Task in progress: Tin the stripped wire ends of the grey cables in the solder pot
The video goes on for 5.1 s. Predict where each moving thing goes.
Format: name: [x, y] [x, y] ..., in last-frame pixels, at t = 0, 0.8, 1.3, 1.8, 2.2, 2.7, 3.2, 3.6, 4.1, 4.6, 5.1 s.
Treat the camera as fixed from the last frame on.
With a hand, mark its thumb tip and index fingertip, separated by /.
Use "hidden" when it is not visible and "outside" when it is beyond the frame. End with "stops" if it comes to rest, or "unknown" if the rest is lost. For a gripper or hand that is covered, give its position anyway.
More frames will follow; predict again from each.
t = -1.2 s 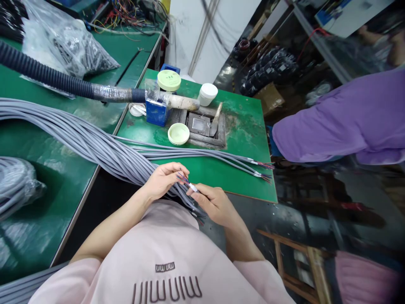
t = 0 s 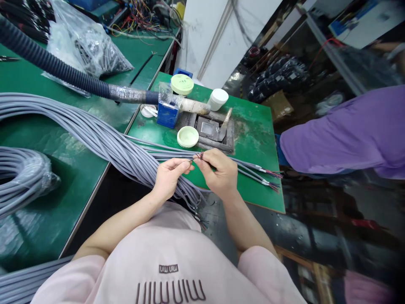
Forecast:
grey cable with stripped wire ends: [208, 164] [211, 173] [213, 174] [221, 168] [221, 167] [213, 175] [218, 174] [221, 169] [222, 169] [215, 188] [209, 192]
left hand: [190, 163]/[189, 164] [187, 171]/[190, 169] [187, 172]/[189, 171] [187, 173]/[190, 171] [187, 172]/[189, 170] [187, 171]/[188, 170] [187, 171]/[188, 170] [188, 171]/[189, 170] [187, 171]/[190, 170] [192, 163]/[191, 154] [185, 156]/[186, 157]
right hand: [196, 159]/[190, 160] [189, 133]/[191, 138] [195, 130]/[197, 134] [214, 127]/[215, 130] [215, 128]/[216, 131] [189, 135]/[192, 139] [201, 130]/[204, 133] [215, 128]/[216, 130] [215, 128]/[215, 133] [198, 149]/[203, 160] [188, 158]/[190, 164]

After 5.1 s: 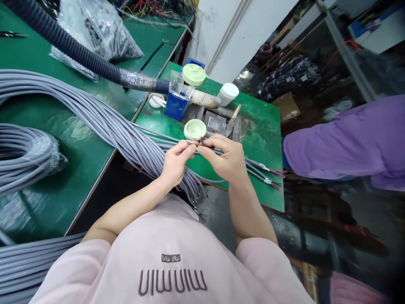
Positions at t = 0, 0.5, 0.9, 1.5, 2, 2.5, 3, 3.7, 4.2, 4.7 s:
grey cable with stripped wire ends: [216, 182] [215, 158] [209, 164] [209, 171] [205, 170] [202, 167] [230, 178] [232, 176] [248, 161] [231, 141]
left hand: [195, 145]/[195, 147] [208, 155]/[213, 158] [205, 153]/[209, 160] [209, 165]/[211, 172] [205, 159]/[206, 164] [202, 154]/[202, 158] [199, 149]/[195, 153] [200, 148]/[196, 153] [199, 162]/[198, 158] [195, 163]/[198, 162]
right hand: [198, 147]/[199, 154] [212, 162]/[204, 164] [216, 164]/[208, 170] [203, 147]/[204, 153] [217, 153]/[213, 157] [211, 169]/[197, 164] [216, 172]/[212, 159] [220, 171]/[215, 160] [232, 144]/[224, 138] [209, 119]/[205, 121]

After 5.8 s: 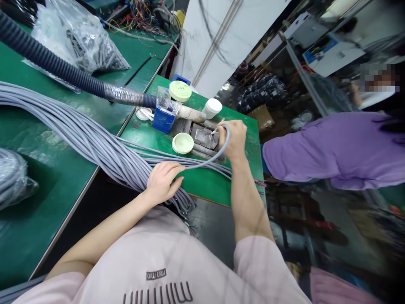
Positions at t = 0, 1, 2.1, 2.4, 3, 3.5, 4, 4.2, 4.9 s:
grey cable with stripped wire ends: [224, 147] [237, 178] [202, 210] [206, 212] [205, 211] [209, 210] [209, 210] [209, 212] [208, 224]
left hand: [182, 177]/[186, 169] [185, 178]/[188, 171] [203, 190]/[196, 198] [206, 195]/[198, 202] [206, 192]/[196, 198] [207, 191]/[200, 196] [206, 194]/[202, 194] [210, 199]/[201, 201] [183, 167]/[183, 161]
right hand: [218, 126]/[215, 127] [222, 162]/[217, 154] [208, 213]/[200, 212] [206, 206]/[202, 207] [203, 207]/[199, 217] [206, 204]/[201, 215] [207, 204]/[201, 215] [206, 205]/[200, 216] [211, 221]/[209, 231]

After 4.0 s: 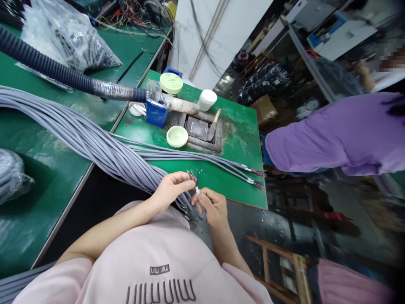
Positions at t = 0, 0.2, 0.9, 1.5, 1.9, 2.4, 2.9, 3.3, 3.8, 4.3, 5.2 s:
grey cable with stripped wire ends: [200, 198] [200, 200] [201, 215] hidden hidden hidden hidden hidden [201, 216] stops
grey cable with stripped wire ends: hidden hidden [179, 157] [224, 190] [198, 196] [206, 202] [207, 191] [211, 188] [213, 183] [207, 194] [204, 176]
left hand: [197, 183]/[194, 184] [200, 188]/[193, 190] [177, 159]/[177, 154] [187, 186]/[185, 182] [197, 185]/[192, 188] [195, 175]/[191, 177] [196, 174]/[191, 178] [199, 179]/[194, 181] [199, 175]/[195, 177] [176, 162]/[179, 170] [169, 164]/[170, 164]
right hand: [198, 193]/[194, 204] [197, 195]/[193, 205] [206, 212]/[206, 222] [227, 187]/[216, 179] [197, 197]/[189, 196] [205, 186]/[196, 194] [200, 187]/[195, 186] [200, 183]/[194, 182] [202, 174]/[199, 176] [186, 157]/[186, 161] [179, 136]/[179, 138]

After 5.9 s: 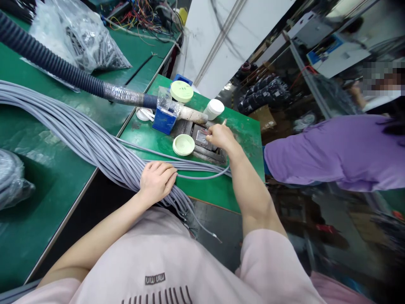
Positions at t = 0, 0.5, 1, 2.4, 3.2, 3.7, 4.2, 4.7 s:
grey cable with stripped wire ends: [219, 174] [220, 174] [213, 181] [219, 174] [229, 213] [209, 196] [202, 192] [201, 191]
left hand: [176, 174]/[178, 171] [175, 174]/[178, 170] [175, 174]/[178, 172] [176, 174]/[178, 171] [203, 172]/[198, 171] [202, 176]/[197, 179] [204, 189]/[208, 186] [206, 202]/[206, 204]
right hand: [207, 137]/[208, 136] [209, 137]/[208, 137] [191, 144]/[188, 147] [209, 138]/[208, 138] [201, 171]/[202, 175] [203, 198]/[206, 208] [197, 196]/[199, 200] [190, 184]/[190, 184]

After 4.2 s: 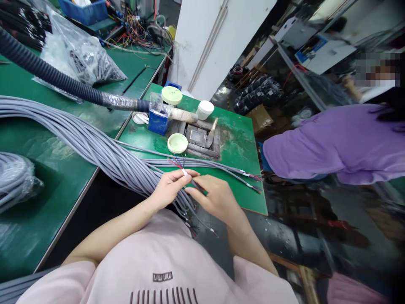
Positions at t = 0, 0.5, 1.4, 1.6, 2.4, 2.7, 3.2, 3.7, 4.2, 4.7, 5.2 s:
grey cable with stripped wire ends: [192, 180] [191, 178] [224, 182] [244, 172] [223, 145] [212, 142] [205, 146] [220, 142] [216, 140] [226, 141] [191, 195]
left hand: [193, 175]/[198, 175] [195, 188]/[197, 192] [184, 168]/[185, 168] [173, 161]/[172, 156] [172, 162]/[164, 168] [172, 162]/[164, 167] [173, 163]/[165, 167] [173, 163]/[168, 162] [173, 161]/[170, 158] [173, 161]/[171, 159] [188, 171]/[191, 184]
right hand: [188, 184]/[191, 188] [179, 172]/[181, 173] [210, 173]/[205, 165] [225, 155]/[219, 151] [203, 126]/[199, 128] [191, 124]/[188, 127] [182, 128]/[179, 130] [206, 122]/[203, 123] [209, 123]/[206, 124] [213, 128]/[208, 127] [193, 199]/[185, 202]

